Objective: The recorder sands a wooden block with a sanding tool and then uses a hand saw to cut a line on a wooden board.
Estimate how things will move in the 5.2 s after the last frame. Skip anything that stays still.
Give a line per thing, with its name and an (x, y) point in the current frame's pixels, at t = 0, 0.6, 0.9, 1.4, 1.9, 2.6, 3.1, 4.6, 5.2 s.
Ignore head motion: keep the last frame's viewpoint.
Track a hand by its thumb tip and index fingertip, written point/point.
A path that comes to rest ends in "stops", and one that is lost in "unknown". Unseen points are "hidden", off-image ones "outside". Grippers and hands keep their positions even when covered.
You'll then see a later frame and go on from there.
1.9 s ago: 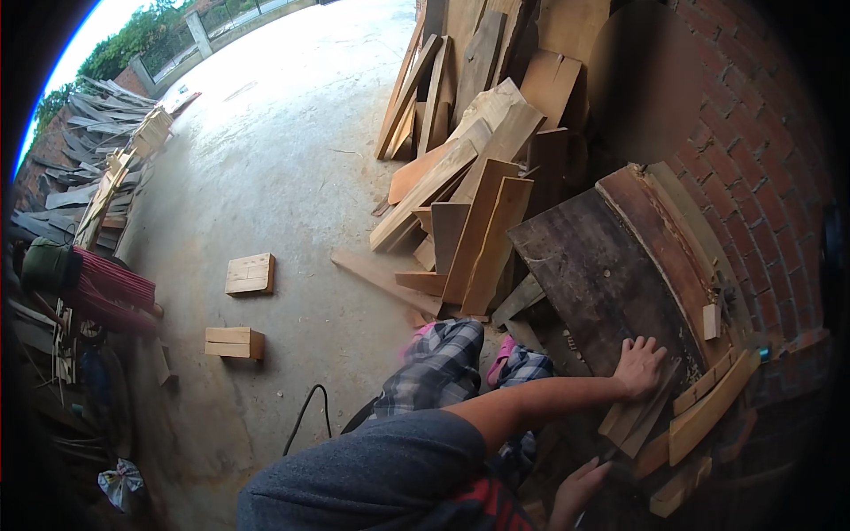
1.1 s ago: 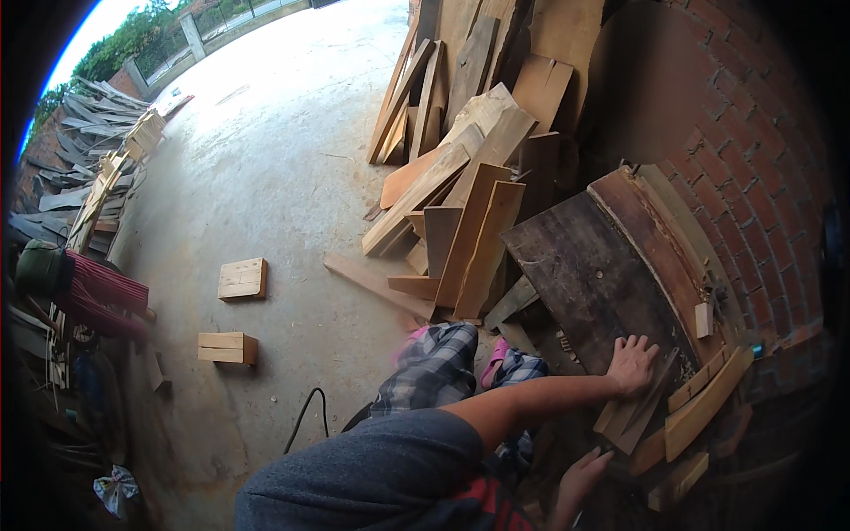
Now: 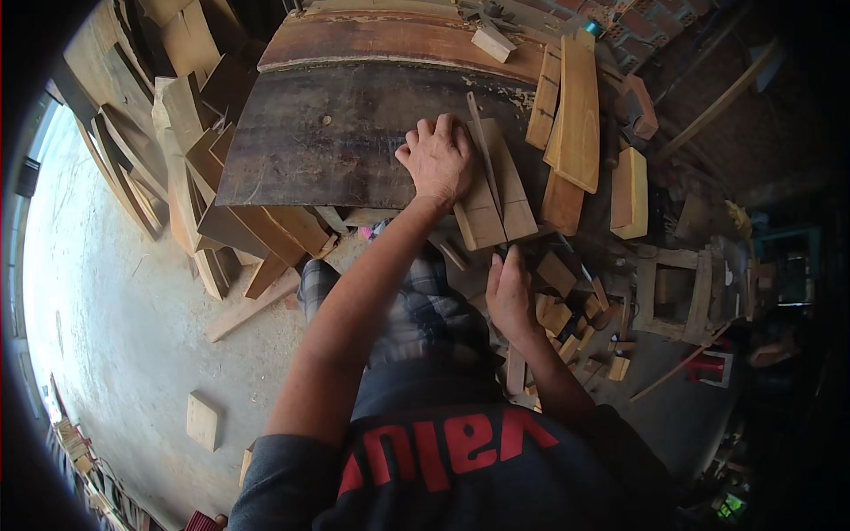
wooden block with sawn slit: (487, 186) (486, 183) (484, 181) (477, 176) (431, 179) (433, 188) (447, 180) (473, 180) (474, 177)
long metal file with black handle: (490, 183) (501, 256) (508, 267) (530, 272) (584, 198) (505, 180) (454, 197) (495, 219) (488, 185)
left hand: (460, 134)/(452, 127) (454, 129)/(444, 121) (451, 146)/(424, 124) (472, 217)/(442, 207) (388, 164)/(384, 160) (413, 141)/(402, 120) (407, 142)/(390, 119) (438, 138)/(423, 117) (441, 133)/(431, 115)
right hand: (495, 280)/(506, 276) (503, 328)/(510, 323) (514, 339)/(519, 333) (564, 353)/(567, 354) (597, 300)/(585, 302) (510, 269)/(502, 274) (486, 289)/(491, 278) (492, 282)/(500, 282) (493, 283)/(501, 282)

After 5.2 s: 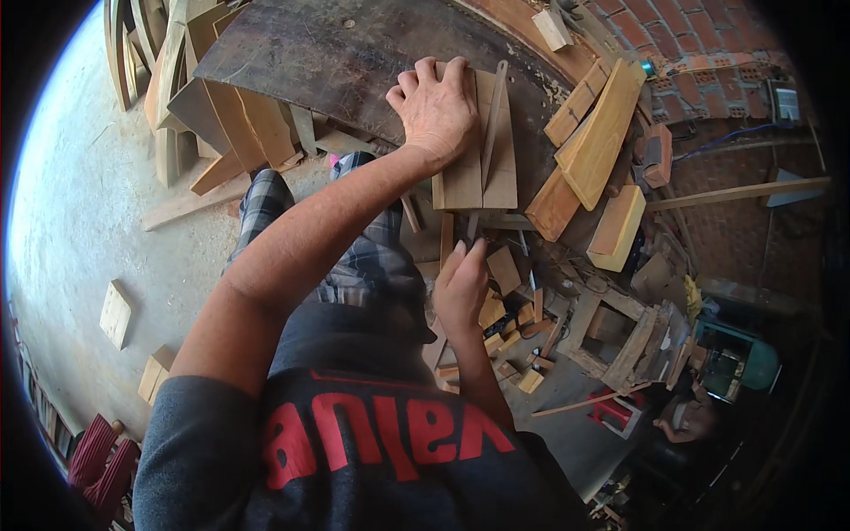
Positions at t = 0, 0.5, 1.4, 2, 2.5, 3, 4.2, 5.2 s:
long metal file with black handle: (486, 157) (491, 160) (490, 209) (501, 146) (489, 208) (495, 175) (501, 142) (481, 189)
right hand: (452, 257)/(461, 259) (456, 263)/(469, 258) (464, 258)/(476, 248) (463, 256)/(470, 251) (462, 259)/(467, 257) (460, 259)/(464, 255) (455, 252)/(457, 248) (445, 245)/(447, 241)

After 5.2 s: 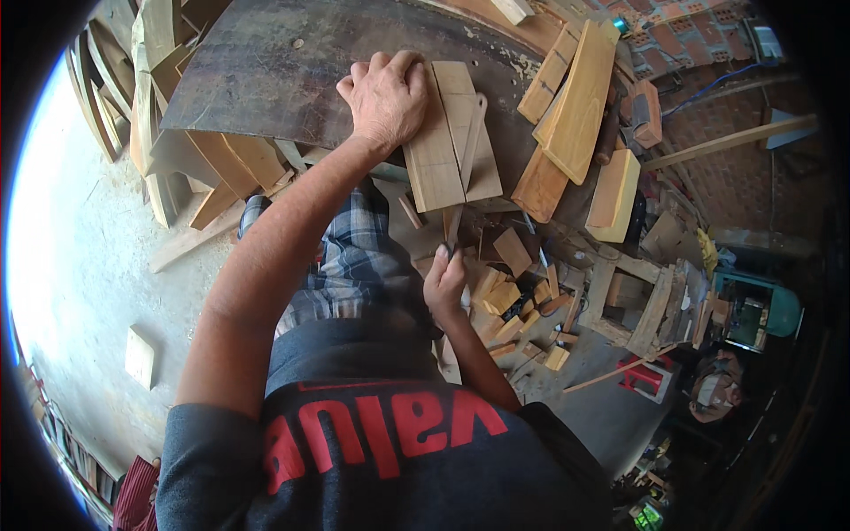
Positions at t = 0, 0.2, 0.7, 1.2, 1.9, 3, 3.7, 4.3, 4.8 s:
long metal file with black handle: (466, 179) (465, 173) (462, 156) (463, 145) (466, 143) (484, 151) (492, 144) (491, 157) (497, 152)

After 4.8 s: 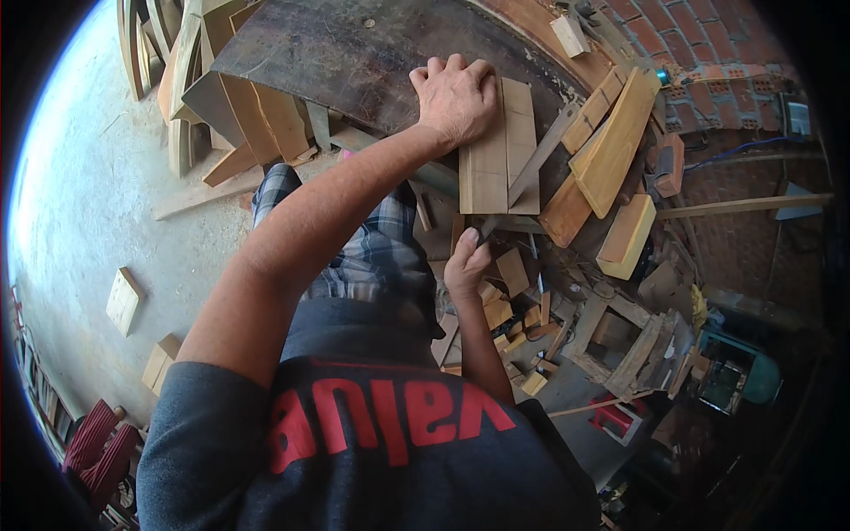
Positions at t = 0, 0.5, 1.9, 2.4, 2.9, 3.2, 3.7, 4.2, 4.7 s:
wooden block with sawn slit: (499, 147) (494, 150) (504, 137) (501, 136) (496, 131) (497, 130) (499, 131) (496, 119) (375, 44)
long metal file with black handle: (527, 173) (472, 227) (501, 157) (501, 173) (503, 146) (503, 160) (514, 154) (549, 62) outside
left hand: (489, 79)/(487, 72) (483, 83)/(481, 73) (492, 171)/(494, 144) (488, 154)/(494, 135) (486, 152)/(491, 131) (485, 151)/(490, 123) (487, 145)/(491, 111) (422, 102)/(412, 74) (373, 47)/(344, 9)
right hand: (462, 245)/(454, 253) (454, 259)/(452, 262) (499, 241)/(504, 249) (502, 242)/(507, 253) (499, 237)/(508, 247) (506, 231)/(511, 245) (507, 247)/(512, 257) (542, 138)/(544, 145) (412, 21)/(418, 28)

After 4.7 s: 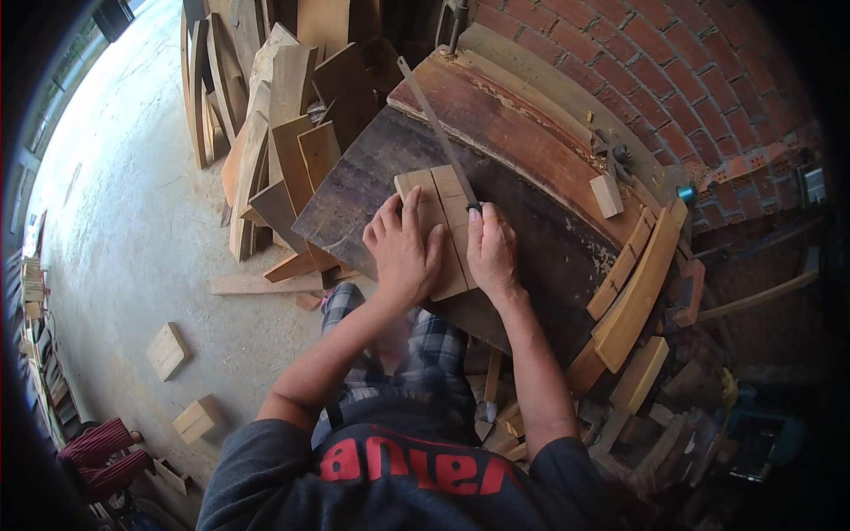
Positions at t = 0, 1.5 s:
wooden block with sawn slit: (440, 230) (369, 190)
long metal file with black handle: (441, 135) (366, 178)
left hand: (438, 232)/(413, 190) (319, 150)/(323, 186)
right hand: (472, 210)/(476, 212) (419, 229)/(433, 231)

